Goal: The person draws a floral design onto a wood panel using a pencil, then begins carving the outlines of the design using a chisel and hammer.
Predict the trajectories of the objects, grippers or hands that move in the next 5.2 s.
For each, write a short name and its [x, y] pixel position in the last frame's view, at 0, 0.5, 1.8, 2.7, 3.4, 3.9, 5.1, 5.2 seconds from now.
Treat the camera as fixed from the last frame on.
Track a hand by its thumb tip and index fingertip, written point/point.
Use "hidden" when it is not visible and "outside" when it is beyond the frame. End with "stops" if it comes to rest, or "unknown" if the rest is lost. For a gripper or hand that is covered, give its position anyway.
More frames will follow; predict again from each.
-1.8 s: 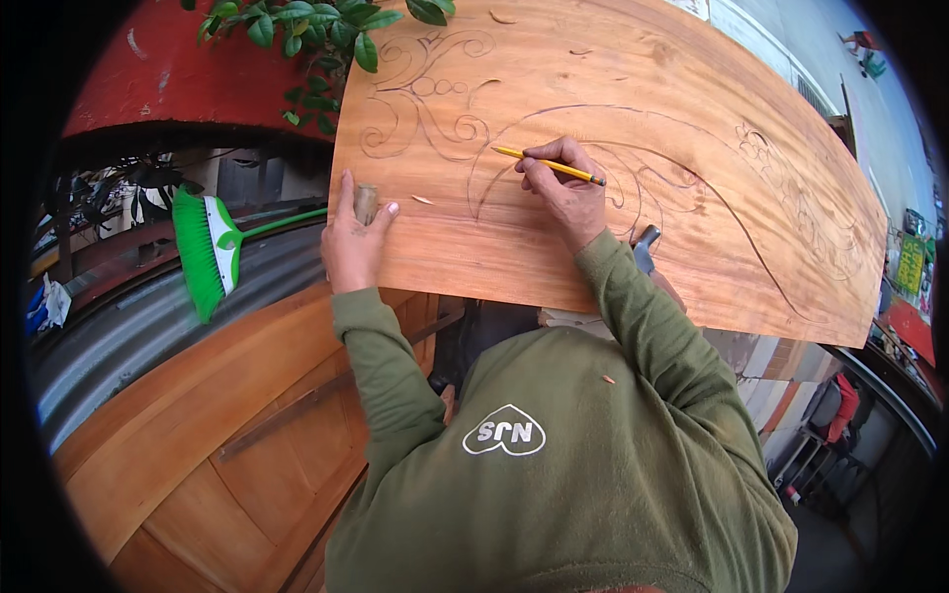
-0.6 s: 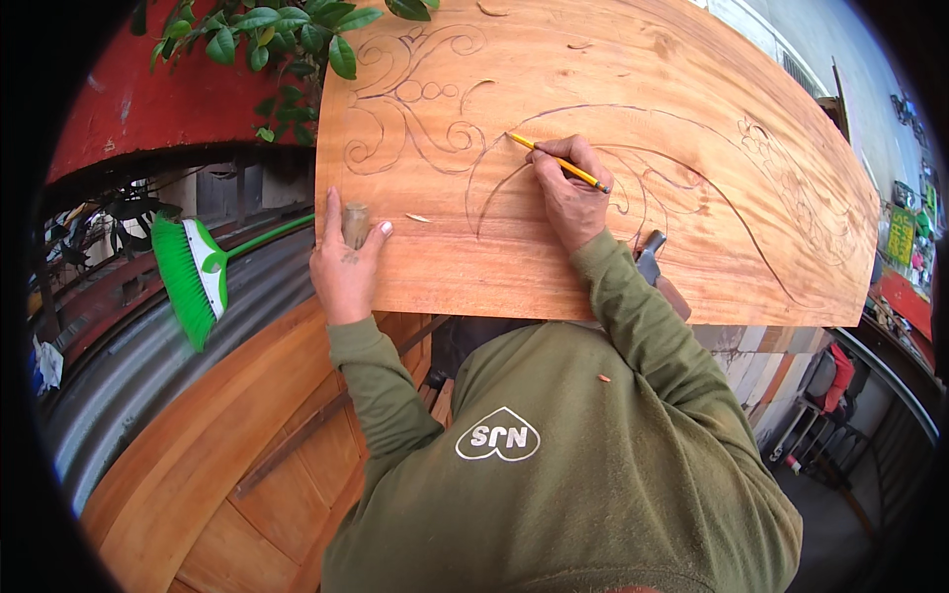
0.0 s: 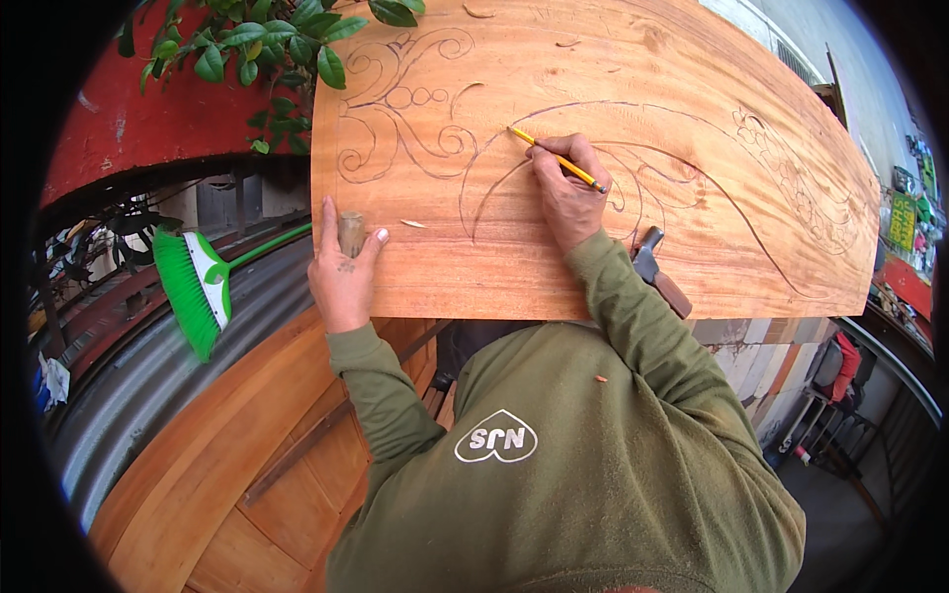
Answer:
yellow pencil: [559, 159] [552, 160] [565, 156] [564, 156] [552, 163] [537, 171] [656, 142] [651, 138]
right hand: [534, 152]/[539, 151] [536, 149]/[540, 148] [548, 143]/[550, 142] [543, 149]/[546, 146] [537, 153]/[542, 152] [520, 168]/[521, 163] [641, 130]/[639, 127] [635, 127]/[634, 123]

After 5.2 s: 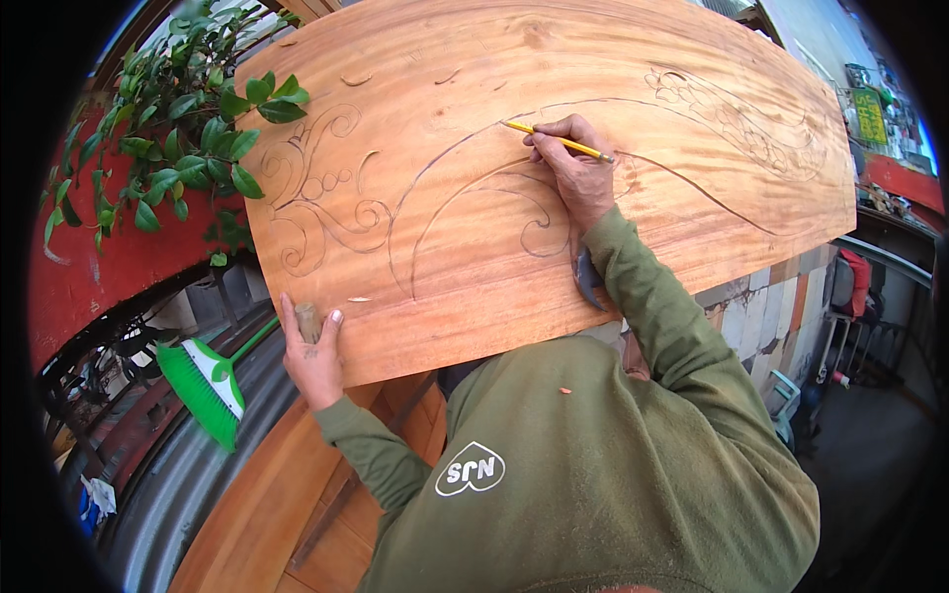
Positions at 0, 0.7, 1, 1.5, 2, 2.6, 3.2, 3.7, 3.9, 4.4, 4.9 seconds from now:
yellow pencil: [559, 141] [567, 143] [579, 139] [594, 137] [566, 142] [598, 134] [620, 134] [614, 132] [619, 133] [627, 133] [637, 135]
right hand: [538, 136]/[537, 132] [548, 134]/[548, 134] [561, 130]/[560, 132] [577, 127]/[574, 127] [548, 135]/[549, 135] [584, 126]/[583, 126] [605, 123]/[603, 123] [597, 123]/[594, 123] [603, 122]/[602, 122] [617, 121]/[614, 120] [625, 121]/[624, 119]

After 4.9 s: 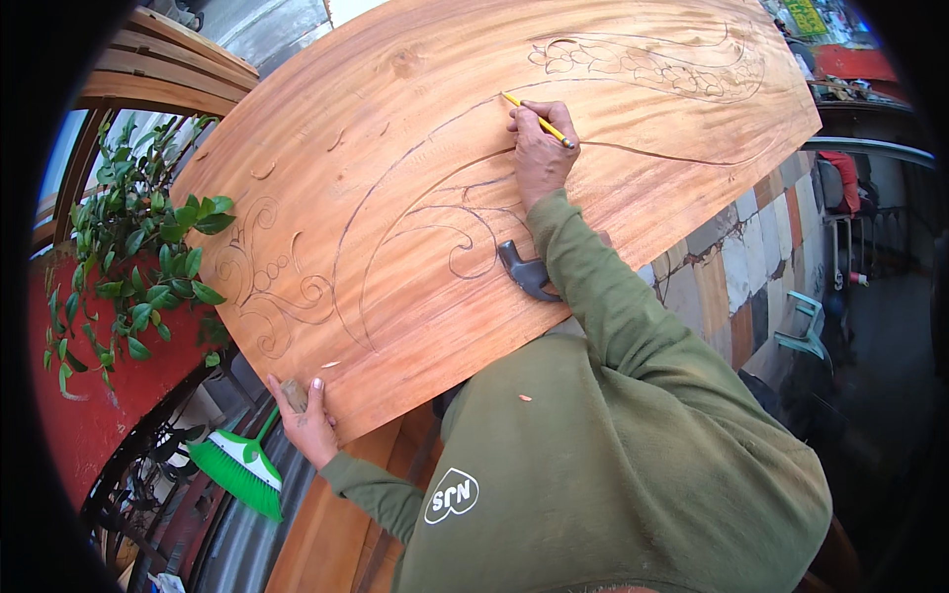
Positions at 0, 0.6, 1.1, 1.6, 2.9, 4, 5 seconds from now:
yellow pencil: [538, 120] [570, 111] [555, 111] [594, 108] [615, 109] [564, 107] [708, 194]
wooden-handled chisel: [295, 397] [293, 398] [291, 399] [292, 399] [290, 399] [292, 394] [440, 276]
left hand: [317, 383]/[271, 374] [311, 383]/[269, 375] [312, 384]/[268, 375] [312, 386]/[268, 377] [311, 386]/[268, 376] [304, 379]/[270, 376] [475, 278]/[433, 244]
right hand: [520, 110]/[520, 109] [553, 102]/[550, 102] [538, 106]/[538, 104] [582, 96]/[581, 96] [604, 99]/[604, 99] [552, 107]/[551, 103] [713, 188]/[692, 190]

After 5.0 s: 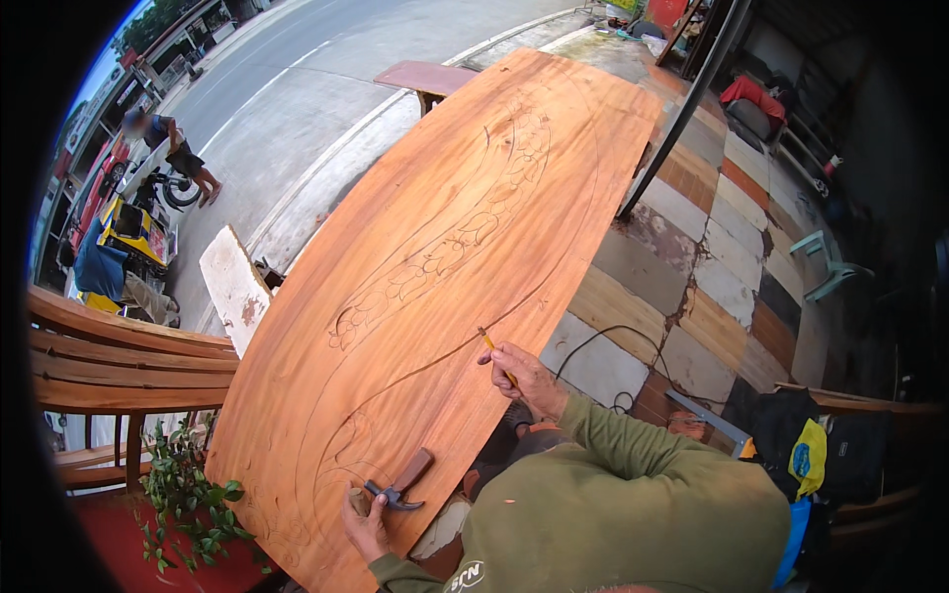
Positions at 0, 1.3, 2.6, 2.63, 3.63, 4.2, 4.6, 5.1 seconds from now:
yellow pencil: [500, 359] [604, 442] [792, 486] [798, 496] [880, 503] hidden hidden hidden
wooden-handled chisel: [359, 504] [352, 462] hidden hidden hidden [320, 456] [333, 465] [399, 381]
claw hammer: [405, 480] [405, 480] [405, 480] [405, 480] [405, 480] [405, 480] [405, 480] [469, 397]
left hand: [382, 499]/[349, 485] [369, 457]/[334, 437] [387, 456]/[355, 426] [397, 453]/[365, 422] [484, 418]/[452, 399] [342, 447]/[319, 449] [356, 459]/[340, 464] [420, 376]/[405, 386]
right hand: [497, 352]/[483, 367] [609, 444]/[595, 439] [794, 493]/[791, 482] [799, 502]/[796, 491] [883, 515]/[881, 520] [880, 483]/[880, 485] unknown

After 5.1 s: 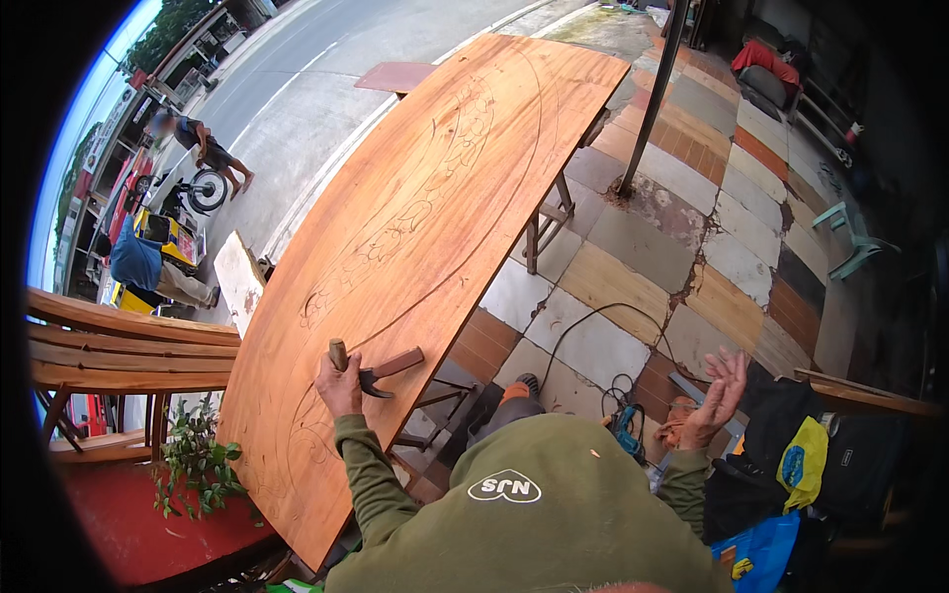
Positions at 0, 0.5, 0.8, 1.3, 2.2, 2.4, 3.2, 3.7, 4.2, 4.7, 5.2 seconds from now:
wooden-handled chisel: [338, 357] [495, 294] [497, 231] [475, 224] [467, 108] [461, 115] [497, 126] [456, 66] [453, 67] [435, 51] [433, 53]
claw hammer: [385, 371] [533, 325] [599, 269] [663, 217] [633, 106] [615, 92] [582, 61] [584, 58] [581, 60] [559, 57] [560, 61]
left hand: [356, 353]/[344, 362] [535, 290]/[526, 270] [538, 225]/[523, 207] [497, 230]/[467, 198] [475, 100]/[472, 85] [472, 107]/[469, 96] [508, 125]/[485, 121] [460, 58]/[448, 64] [458, 60]/[448, 68] [415, 42]/[415, 46] [410, 35]/[416, 43]
right hand: [724, 381]/[740, 350] [524, 335]/[526, 309] [597, 276]/[597, 260] [658, 221]/[657, 212] [616, 108]/[616, 98] [607, 96]/[604, 90] [576, 71]/[566, 64] [578, 65]/[572, 61] [576, 62]/[575, 56] [552, 61]/[550, 59] [553, 62]/[551, 61]

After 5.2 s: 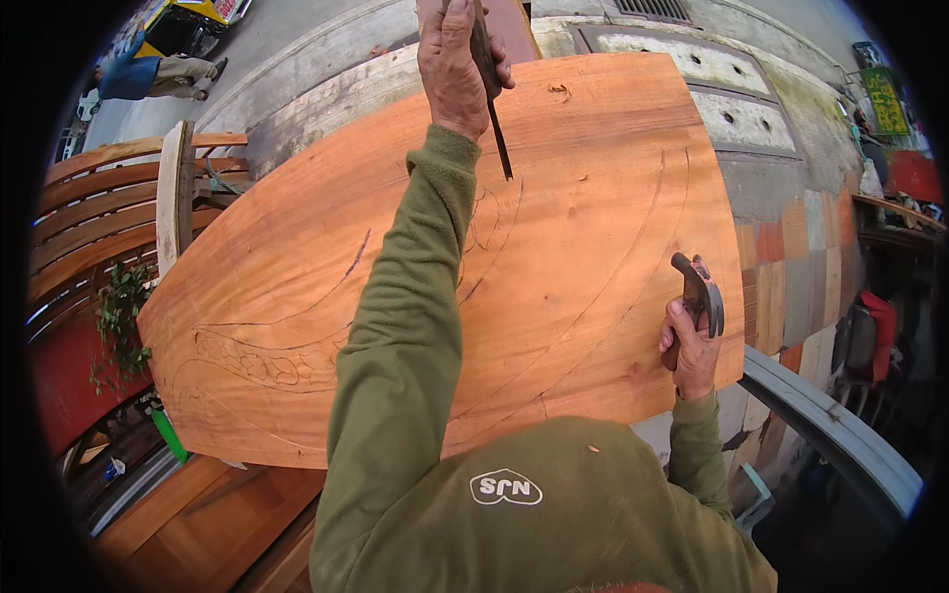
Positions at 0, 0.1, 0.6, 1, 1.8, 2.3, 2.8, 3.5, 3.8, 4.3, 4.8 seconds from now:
wooden-handled chisel: [488, 77] [508, 82] [526, 86] [530, 89] [520, 108] [536, 121] [529, 125] [527, 129] [533, 130] [531, 132] [540, 130]
left hand: outside/[480, 10] outside/[506, 11] outside/[533, 10] outside/[539, 9] [541, 17]/[533, 18] [578, 31]/[566, 20] [569, 36]/[563, 39] [566, 41]/[558, 44] [575, 38]/[566, 37] [571, 44]/[564, 45] [585, 47]/[576, 46]
right hand: [676, 307]/[690, 272] [675, 307]/[693, 271] [675, 309]/[692, 275] [682, 296]/[700, 258] outside outside outside outside [607, 3]/outside outside outside

